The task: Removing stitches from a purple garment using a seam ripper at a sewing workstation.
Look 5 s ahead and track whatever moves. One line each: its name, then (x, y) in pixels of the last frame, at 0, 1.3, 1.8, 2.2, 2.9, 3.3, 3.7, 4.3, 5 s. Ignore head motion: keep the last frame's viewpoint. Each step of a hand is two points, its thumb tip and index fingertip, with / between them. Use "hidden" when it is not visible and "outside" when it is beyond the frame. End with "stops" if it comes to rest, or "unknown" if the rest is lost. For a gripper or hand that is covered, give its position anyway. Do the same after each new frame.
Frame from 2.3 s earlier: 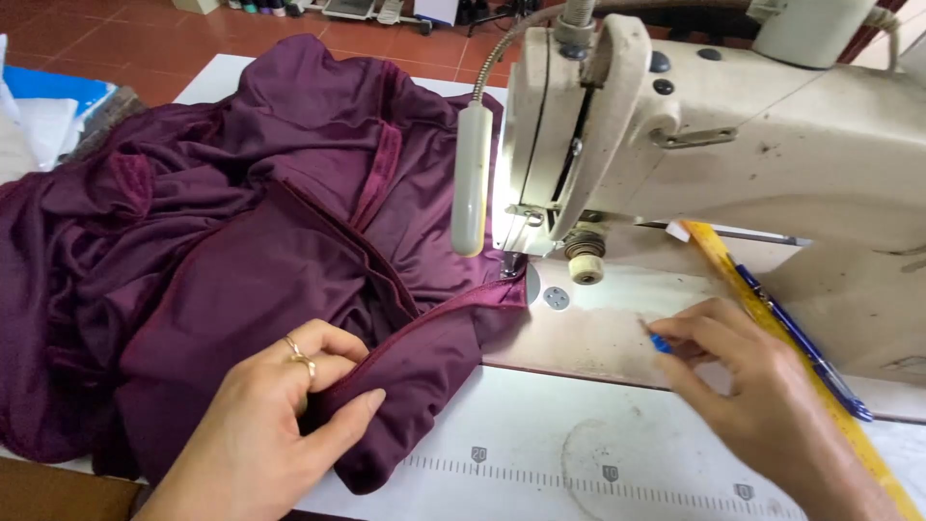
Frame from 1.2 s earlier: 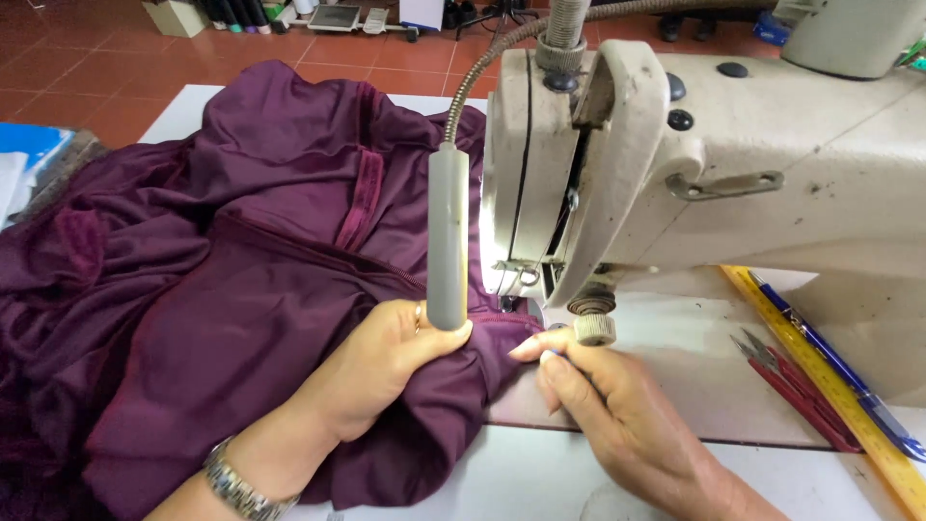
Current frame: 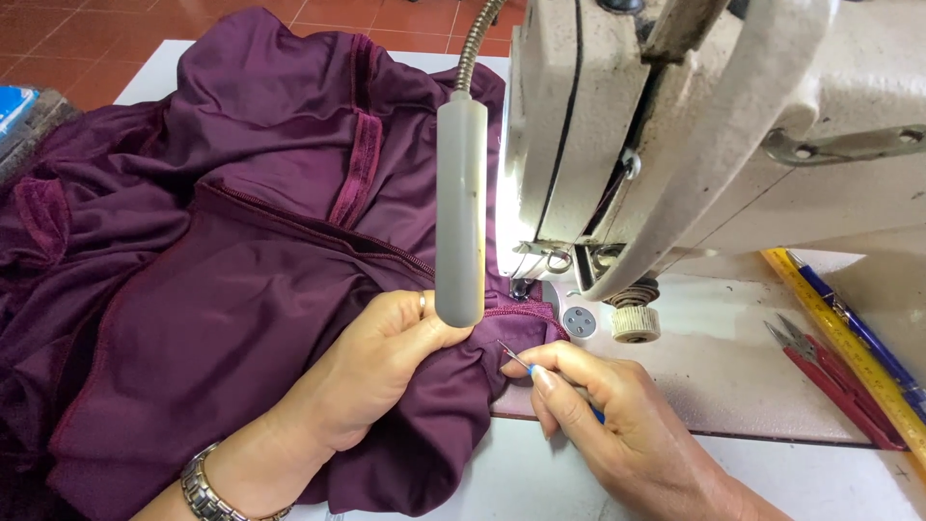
blue seam ripper: (576, 397) (570, 396) (572, 397) (569, 397) (573, 410) (586, 383) (593, 369) (608, 364) (602, 369)
left hand: (474, 320)/(420, 340) (490, 336)/(439, 353) (490, 334)/(432, 351) (489, 335)/(422, 353) (481, 324)/(431, 350) (478, 321)/(425, 361) (505, 392)/(512, 379) (470, 365)/(481, 345) (504, 448)/(519, 402)
right hand: (540, 379)/(505, 375) (540, 379)/(505, 374) (538, 381)/(506, 374) (538, 380)/(503, 372) (529, 411)/(499, 419) (538, 379)/(532, 350) (548, 366)/(545, 360) (566, 348)/(636, 402) (551, 355)/(559, 384)

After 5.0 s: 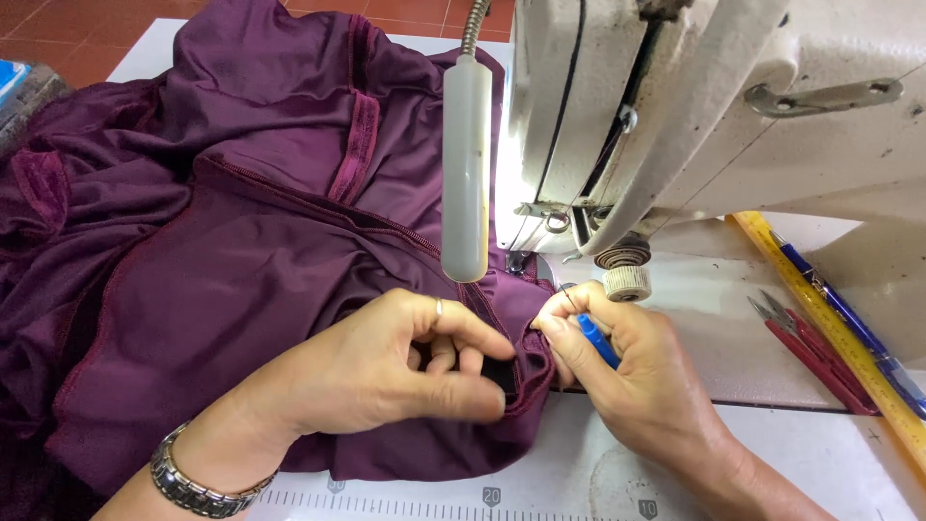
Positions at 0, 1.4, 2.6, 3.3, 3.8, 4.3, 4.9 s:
blue seam ripper: (593, 334) (571, 379) (565, 379) (564, 378) (561, 375) (560, 372) (594, 333)
left hand: (501, 406)/(515, 367) (479, 318)/(483, 339) (483, 320)/(471, 346) (482, 330)/(474, 347) (482, 330)/(470, 348) (489, 332)/(482, 348) (485, 332)/(470, 350)
right hand: (545, 322)/(553, 350) (526, 355)/(503, 345) (520, 361)/(500, 351) (518, 365)/(502, 355) (517, 363)/(501, 354) (519, 358)/(510, 340) (542, 326)/(552, 350)

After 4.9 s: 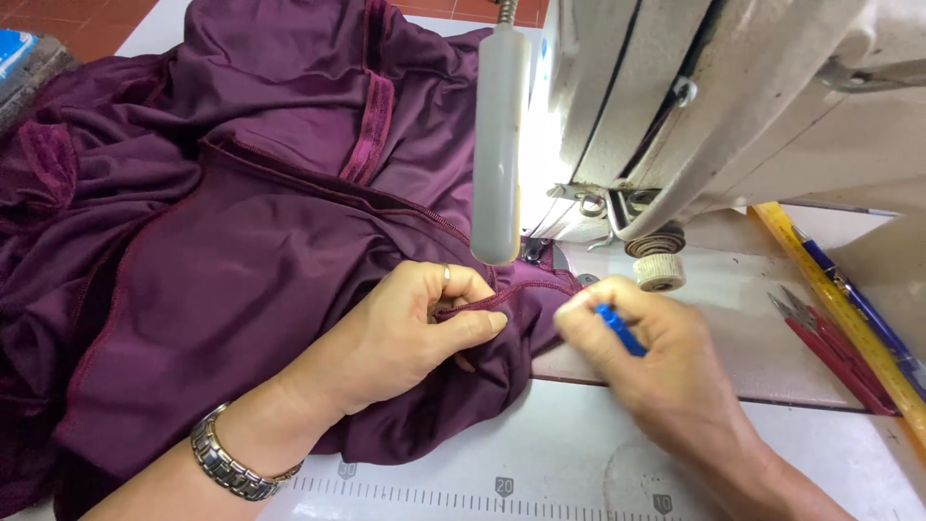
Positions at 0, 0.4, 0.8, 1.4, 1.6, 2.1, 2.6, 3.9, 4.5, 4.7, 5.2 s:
purple garment: (265, 223) (272, 219) (272, 220) (269, 221) (269, 218) (276, 220) (311, 254) (339, 280) stops
blue seam ripper: (615, 324) (626, 336) (642, 323) (698, 299) (724, 303) (621, 351) (657, 366) (670, 420) stops
left hand: (503, 320)/(488, 338) (506, 321)/(473, 345) (503, 320)/(491, 347) (502, 329)/(478, 353) (513, 334)/(505, 352) (531, 406)/(501, 362) (567, 472)/outside (591, 457)/(604, 338) stops
right hand: (561, 315)/(571, 340) (559, 346)/(564, 361) (586, 330)/(592, 340) (665, 302)/(712, 326) (667, 310)/(674, 323) (602, 360)/(576, 348) (627, 369)/(595, 337) (623, 412)/(631, 420) (623, 419)/(628, 428) (624, 411)/(628, 417) (623, 411)/(629, 419)

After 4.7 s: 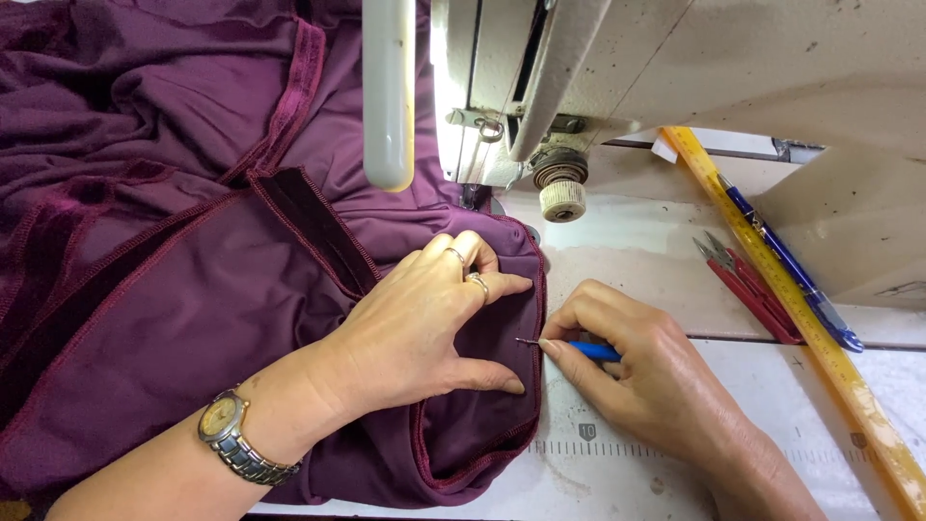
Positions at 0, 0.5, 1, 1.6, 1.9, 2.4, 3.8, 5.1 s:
purple garment: (255, 232) (257, 229) (255, 230) (248, 227) (241, 227) (247, 228) (191, 127) (193, 126)
blue seam ripper: (584, 349) (584, 352) (569, 332) (574, 362) (617, 322) (576, 348) (543, 256) (526, 293)
left hand: (517, 394)/(527, 283) (519, 394)/(529, 283) (521, 394)/(530, 285) (510, 302)/(524, 266) (487, 288)/(515, 252) (496, 444)/(482, 418) (414, 214)/(402, 260) (426, 235)/(439, 246)
right hand: (546, 346)/(550, 352) (545, 347)/(551, 354) (520, 360)/(523, 327) (527, 374)/(542, 378) (571, 311)/(592, 333) (563, 367)/(511, 327) (510, 266)/(498, 231) (492, 285)/(482, 268)

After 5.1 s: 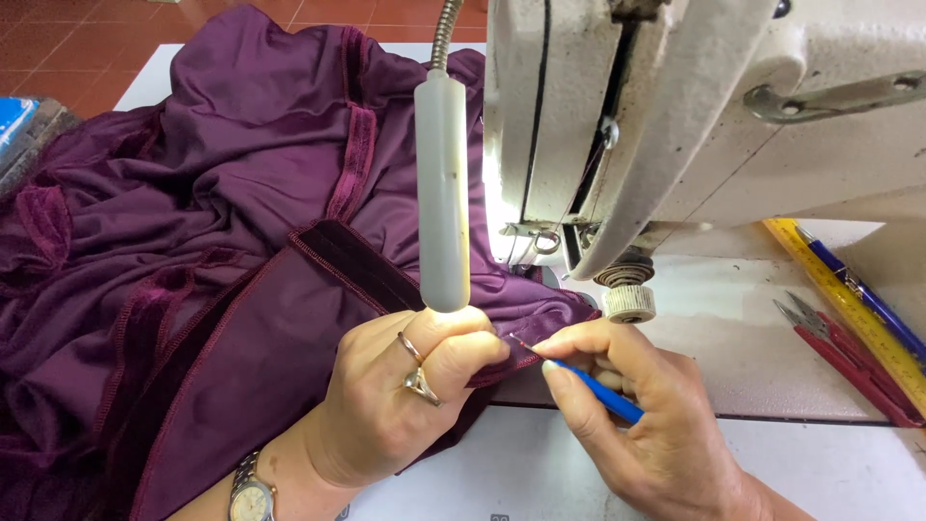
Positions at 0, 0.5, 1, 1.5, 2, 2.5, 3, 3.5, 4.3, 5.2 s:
blue seam ripper: (592, 386) (589, 391) (585, 396) (584, 396) (583, 396) (572, 388) (576, 394) (579, 388) (592, 386) (578, 396)
left hand: (484, 334)/(498, 347) (486, 356)/(498, 355) (484, 356)/(499, 357) (484, 352)/(496, 359) (484, 356)/(497, 361) (483, 354)/(496, 358) (481, 357)/(495, 361) (482, 355)/(494, 363) (478, 347)/(492, 353) (479, 362)/(491, 364)
right hand: (554, 377)/(542, 358) (555, 381)/(538, 364) (548, 387)/(534, 366) (548, 389)/(530, 367) (547, 388)/(532, 367) (539, 389)/(528, 362) (541, 393)/(531, 371) (544, 386)/(538, 364) (561, 378)/(548, 358) (547, 394)/(532, 374)

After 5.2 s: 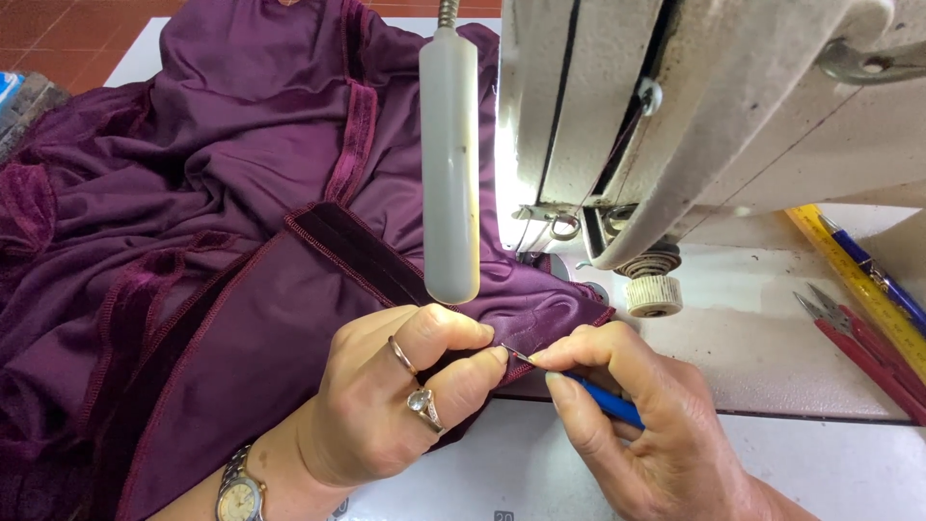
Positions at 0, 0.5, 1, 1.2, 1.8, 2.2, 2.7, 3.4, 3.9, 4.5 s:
left hand: (487, 355)/(499, 357) (488, 357)/(498, 367) (483, 351)/(492, 370) (484, 354)/(495, 369) (486, 354)/(491, 374) (494, 366)/(464, 373) (496, 368)/(467, 371) (496, 368)/(471, 374) (494, 367)/(466, 371) (493, 364)/(478, 379)

